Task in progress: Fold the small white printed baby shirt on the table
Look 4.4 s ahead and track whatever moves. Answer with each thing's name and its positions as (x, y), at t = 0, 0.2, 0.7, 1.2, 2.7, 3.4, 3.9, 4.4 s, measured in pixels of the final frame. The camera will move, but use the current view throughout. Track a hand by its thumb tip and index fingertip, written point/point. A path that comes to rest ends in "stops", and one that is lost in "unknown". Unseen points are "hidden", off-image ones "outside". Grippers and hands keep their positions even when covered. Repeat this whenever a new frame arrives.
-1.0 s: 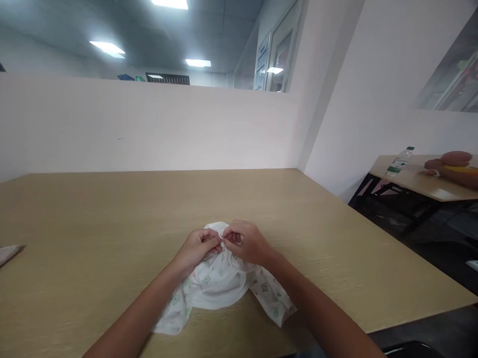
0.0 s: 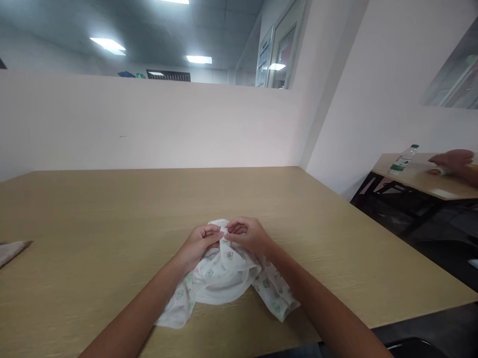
white printed baby shirt: (224, 271) (225, 270) (224, 270) (224, 272) (227, 266) (226, 270) (226, 265) (227, 253)
left hand: (229, 235)/(225, 234) (226, 231)/(226, 232) (229, 236)/(226, 235) (229, 240)/(226, 237) (228, 231)/(224, 235) (230, 233)/(226, 240) (214, 222)/(209, 222) (210, 216)/(206, 220)
right hand: (225, 236)/(226, 230) (226, 236)/(228, 233) (227, 235)/(229, 238) (226, 235)/(228, 237) (227, 233)/(228, 234) (231, 232)/(233, 237) (244, 220)/(247, 226) (243, 213)/(247, 215)

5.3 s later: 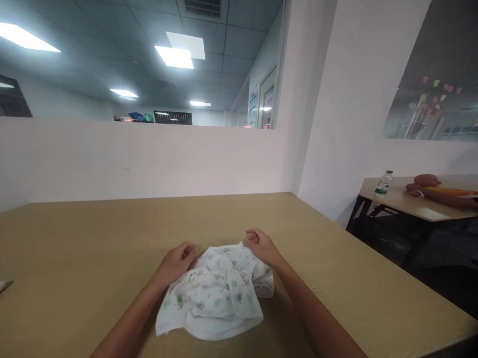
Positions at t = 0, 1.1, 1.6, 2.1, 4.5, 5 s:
white printed baby shirt: (217, 291) (221, 284) (221, 283) (221, 278) (227, 277) (239, 284)
left hand: (202, 247)/(196, 253) (157, 259)/(162, 257) (178, 267)/(176, 273) (208, 259)/(212, 250) unknown
right hand: (243, 239)/(246, 233) (283, 242)/(279, 246) (268, 263)/(275, 272) (230, 316)/(232, 316) (252, 250)/(251, 248) (266, 299)/(260, 285)

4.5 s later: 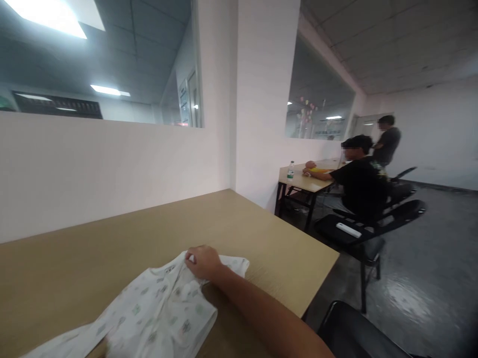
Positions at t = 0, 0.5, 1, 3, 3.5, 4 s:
white printed baby shirt: (158, 311) (165, 321) (168, 319) (168, 323) (167, 331) (166, 330)
right hand: (191, 262)/(190, 261) (197, 324)/(189, 309) (197, 328)/(187, 334) (189, 265)/(190, 265) stops

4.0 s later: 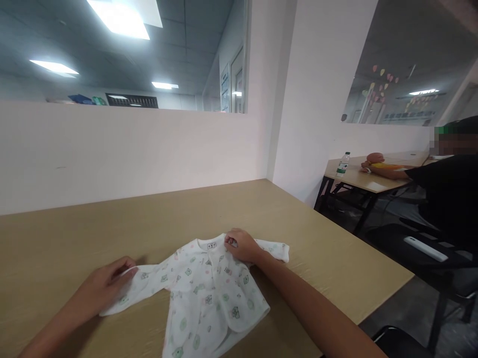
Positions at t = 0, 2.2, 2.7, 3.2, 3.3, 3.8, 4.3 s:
white printed baby shirt: (208, 292) (205, 281) (207, 273) (208, 293) (208, 294) (192, 236) (197, 315)
right hand: (229, 244)/(228, 244) (227, 247)/(228, 241) (227, 245)/(228, 240) (225, 246)/(228, 243) (226, 245)/(227, 244) (229, 203)/(229, 204) (251, 321)/(256, 308)

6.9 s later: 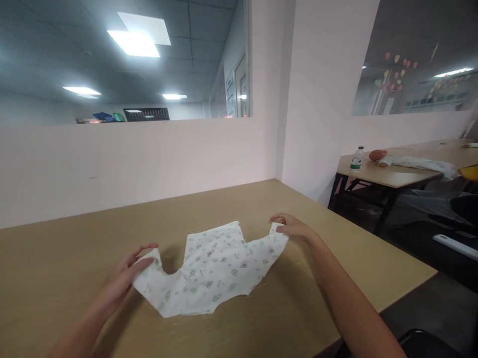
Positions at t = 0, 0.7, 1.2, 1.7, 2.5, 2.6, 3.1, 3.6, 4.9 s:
white printed baby shirt: (214, 271) (224, 265) (226, 264) (226, 263) (225, 261) (224, 262) (224, 262) (216, 267) (230, 263)
left hand: (158, 254)/(155, 244) (209, 295)/(215, 272) (210, 300)/(220, 276) (210, 297)/(221, 275) (210, 298)/(220, 277) (209, 298)/(220, 278) (208, 294)/(217, 273) (184, 259)/(184, 253) (213, 302)/(223, 278)
right hand: (280, 229)/(271, 220) (278, 227)/(280, 229) (278, 226)/(290, 233) (281, 220)/(281, 218) unknown

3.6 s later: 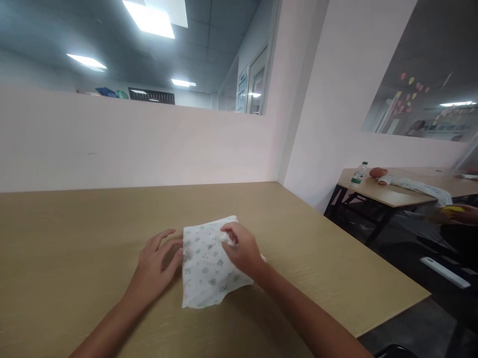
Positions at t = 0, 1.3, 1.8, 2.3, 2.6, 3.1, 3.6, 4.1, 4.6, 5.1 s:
white printed baby shirt: (213, 263) (227, 259) (224, 261) (226, 270) (221, 269) (222, 263) (224, 282) (222, 289) (218, 293) (218, 292)
left hand: (181, 251)/(181, 244) (207, 298)/(219, 275) (212, 296)/(222, 261) (205, 271)/(207, 247) (205, 234)/(195, 233) (204, 227)/(201, 224) (186, 290)/(185, 288) (210, 271)/(214, 259) (213, 287)/(210, 255) (207, 267)/(201, 253)
right hand: (228, 243)/(223, 232) (241, 238)/(242, 226) (231, 254)/(233, 235) (245, 230)/(245, 232) (245, 226)/(249, 229) (248, 219)/(245, 218) (264, 267)/(260, 269) (236, 260)/(229, 254) (226, 277)/(221, 252) (230, 267)/(227, 247)

